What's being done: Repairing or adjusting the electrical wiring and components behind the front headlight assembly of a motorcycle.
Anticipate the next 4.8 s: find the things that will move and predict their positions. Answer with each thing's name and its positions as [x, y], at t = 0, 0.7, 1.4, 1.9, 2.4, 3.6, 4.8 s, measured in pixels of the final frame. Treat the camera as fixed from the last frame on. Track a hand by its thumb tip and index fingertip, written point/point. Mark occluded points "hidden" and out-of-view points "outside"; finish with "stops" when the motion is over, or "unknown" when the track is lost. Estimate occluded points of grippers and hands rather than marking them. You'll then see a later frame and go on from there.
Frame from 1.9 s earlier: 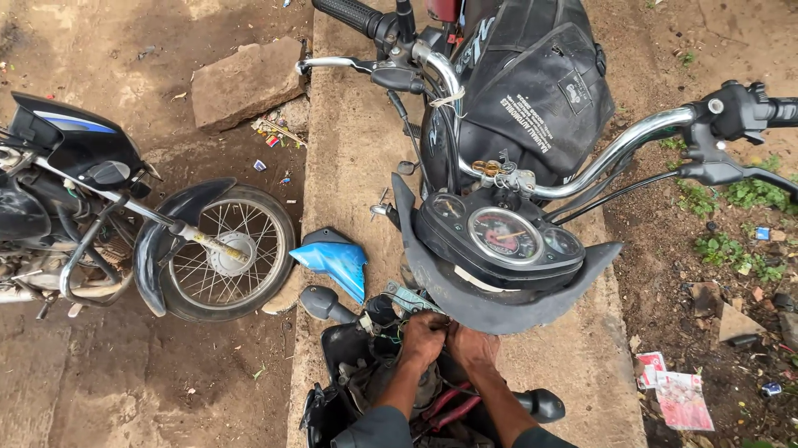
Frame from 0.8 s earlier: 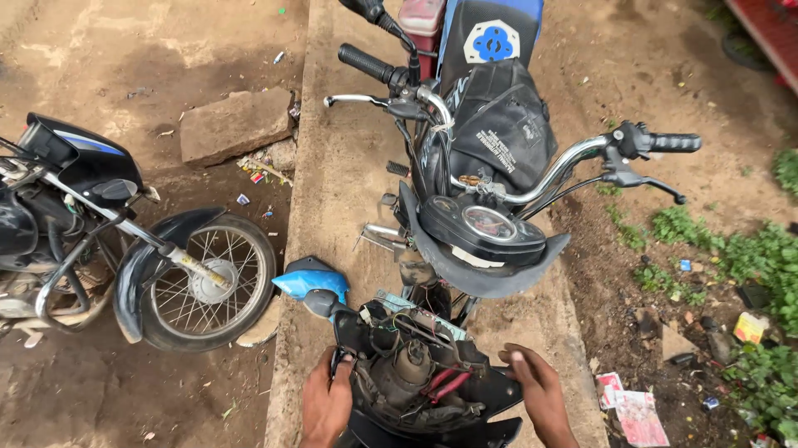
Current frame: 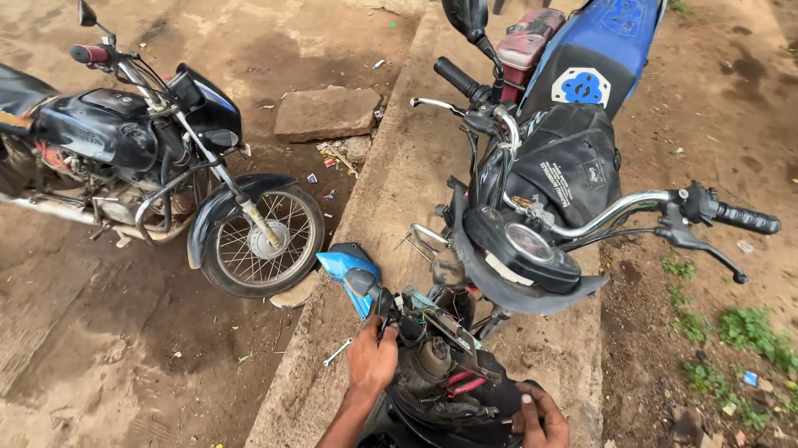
black headlight cowl assembly: [436, 373] [461, 368] [439, 355] [425, 357] stops
wiring harness with connectors: [449, 280] [449, 280] [452, 271] [438, 262] [438, 269] [436, 269] [438, 262]
left hand: [392, 325]/[382, 318] [424, 337]/[412, 330] [410, 315]/[403, 319] [417, 249]/[415, 244] [436, 288]/[422, 264] [413, 263]/[410, 268] [434, 263]/[430, 268]
right hand: [525, 397]/[517, 387] [511, 355]/[509, 352] [460, 275]/[454, 281] [452, 281]/[454, 274] [445, 285]/[448, 285] [451, 287]/[450, 289] [443, 280]/[450, 270]

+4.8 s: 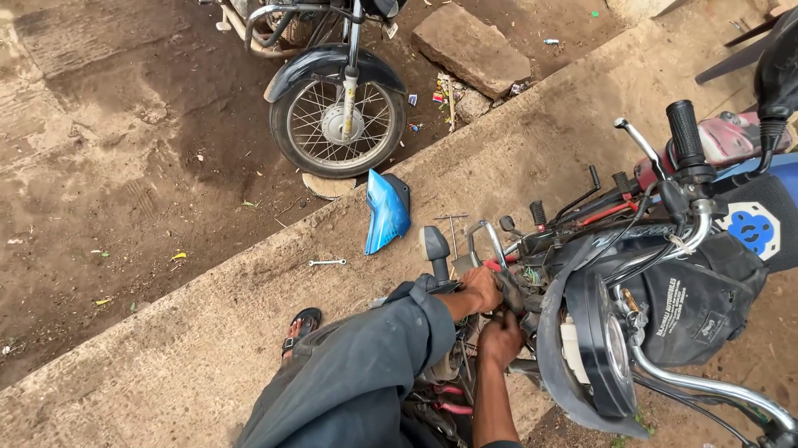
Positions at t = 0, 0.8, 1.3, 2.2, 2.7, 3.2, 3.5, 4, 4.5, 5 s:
left hand: [499, 293]/[490, 294] [503, 296]/[491, 298] [498, 293]/[493, 292] [505, 289]/[504, 274] [505, 299]/[508, 265] [498, 297]/[496, 289] [505, 299]/[504, 288] [507, 310]/[504, 290] [504, 325]/[509, 277] [506, 309]/[501, 276]
right hand: [498, 316]/[509, 312] [492, 320]/[500, 311] [511, 325]/[507, 329] [505, 319]/[497, 317] [486, 326]/[494, 309] [491, 324]/[502, 314] [491, 318]/[502, 303] [500, 321]/[508, 322] [511, 347]/[516, 350] [485, 334]/[495, 331]

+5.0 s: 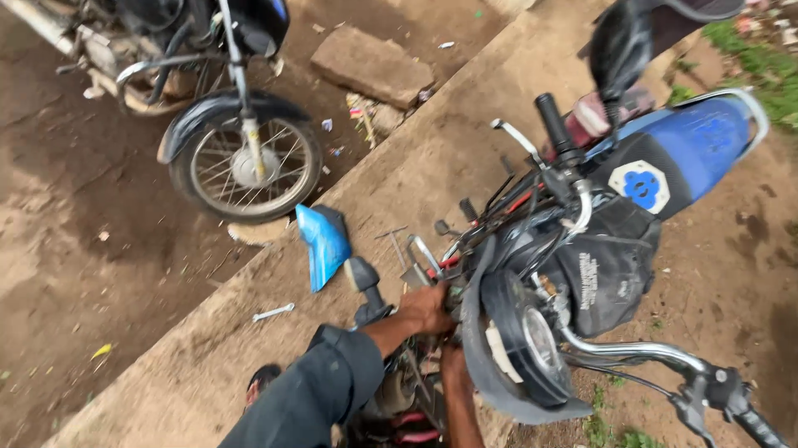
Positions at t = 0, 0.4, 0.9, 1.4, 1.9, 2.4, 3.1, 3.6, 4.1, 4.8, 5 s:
wiring harness with connectors: [454, 317] [456, 323] [451, 337] [451, 327] [441, 321] [450, 318] stops
left hand: [455, 324]/[446, 291] [454, 324]/[440, 311] [455, 333]/[444, 319] [448, 319]/[439, 313] [449, 293]/[442, 286] [449, 300]/[446, 289] [456, 312]/[447, 307] [441, 331]/[437, 307] [434, 305]/[434, 290] [442, 324]/[428, 323] [444, 332]/[424, 327]
right hand: [447, 349]/[456, 343] [452, 334]/[460, 347] [452, 351]/[453, 356] [455, 341]/[457, 337] [428, 350]/[441, 346] [445, 334]/[452, 343] [466, 328]/[482, 332] [453, 325]/[465, 322] [455, 322]/[452, 329] [447, 337]/[443, 333] [450, 336]/[445, 335]

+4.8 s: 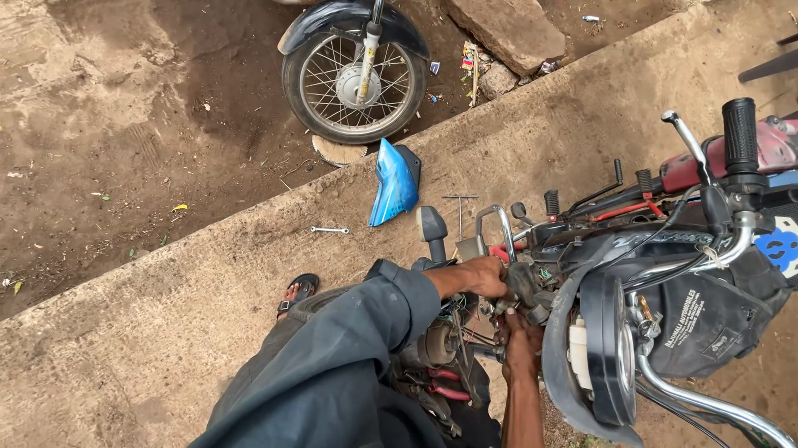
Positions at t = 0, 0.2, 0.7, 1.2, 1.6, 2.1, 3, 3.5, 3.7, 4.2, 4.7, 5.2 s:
left hand: [511, 297]/[494, 290] [514, 304]/[491, 293] [521, 311]/[506, 295] [506, 302]/[505, 295] [509, 303]/[499, 300] [510, 290]/[506, 286] [518, 274]/[504, 263] [512, 275]/[517, 256] [509, 276]/[522, 257] [510, 275]/[519, 274] [510, 283]/[521, 282] [514, 281]/[517, 284]
right hand: [509, 310]/[506, 305] [511, 311]/[506, 308] [511, 323]/[517, 308] [512, 315]/[516, 317] [516, 317]/[515, 315] [506, 312]/[506, 305] [506, 310]/[505, 317] [508, 313]/[519, 310] [507, 315]/[511, 316] [507, 326]/[498, 331] [492, 302]/[510, 299] [497, 301]/[513, 302]

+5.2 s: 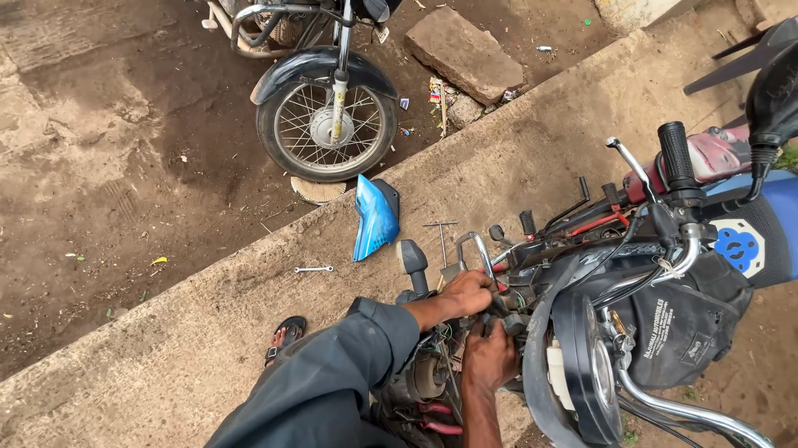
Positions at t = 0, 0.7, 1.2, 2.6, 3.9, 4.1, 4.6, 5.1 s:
wiring harness with connectors: [496, 314] [504, 317] [493, 313] [478, 315] [481, 311] [479, 312] [479, 313] [478, 306]
left hand: [492, 300]/[495, 302] [491, 304]/[483, 306] [488, 308]/[478, 307] [470, 307]/[469, 302] [477, 306]/[479, 309] [474, 308]/[476, 311] [469, 306]/[472, 307] [470, 300]/[469, 303]
right hand: [479, 320]/[494, 320] [486, 321]/[486, 328] [423, 325]/[440, 318] [468, 330]/[470, 331] [467, 325]/[471, 320] [466, 326]/[467, 322] [468, 324]/[472, 322] [465, 312]/[467, 314]

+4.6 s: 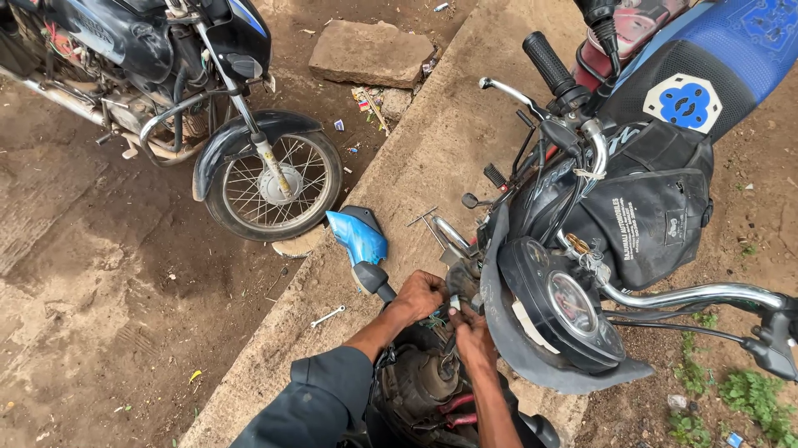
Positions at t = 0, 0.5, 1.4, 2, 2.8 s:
black headlight cowl assembly: [433, 386] [433, 386] [438, 400] [442, 426] [471, 423]
left hand: [442, 294]/[446, 292] [440, 288]/[442, 291] [401, 426]/[374, 414] [415, 429]/outside outside

